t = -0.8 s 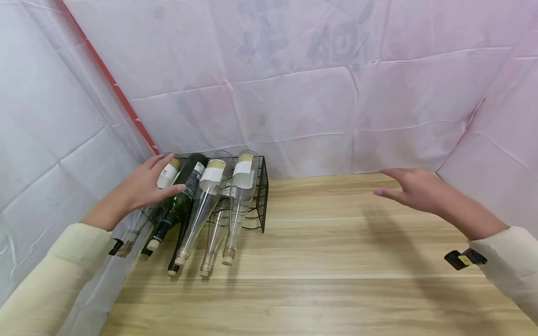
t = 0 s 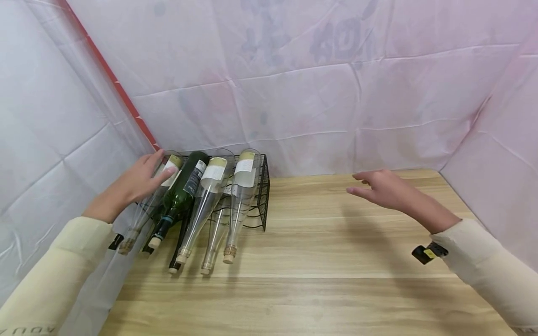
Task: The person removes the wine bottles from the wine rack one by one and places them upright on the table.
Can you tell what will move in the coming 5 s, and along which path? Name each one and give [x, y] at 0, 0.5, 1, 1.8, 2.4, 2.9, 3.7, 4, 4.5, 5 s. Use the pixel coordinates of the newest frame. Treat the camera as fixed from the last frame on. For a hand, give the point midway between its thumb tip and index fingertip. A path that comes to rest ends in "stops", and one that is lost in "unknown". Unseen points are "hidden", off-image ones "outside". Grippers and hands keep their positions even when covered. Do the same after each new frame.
left hand: [171, 158] [158, 158] [148, 164] [142, 177] [142, 187] [141, 192] stops
right hand: [361, 184] [338, 186] [318, 187] [292, 189] [277, 191] [267, 195] stops

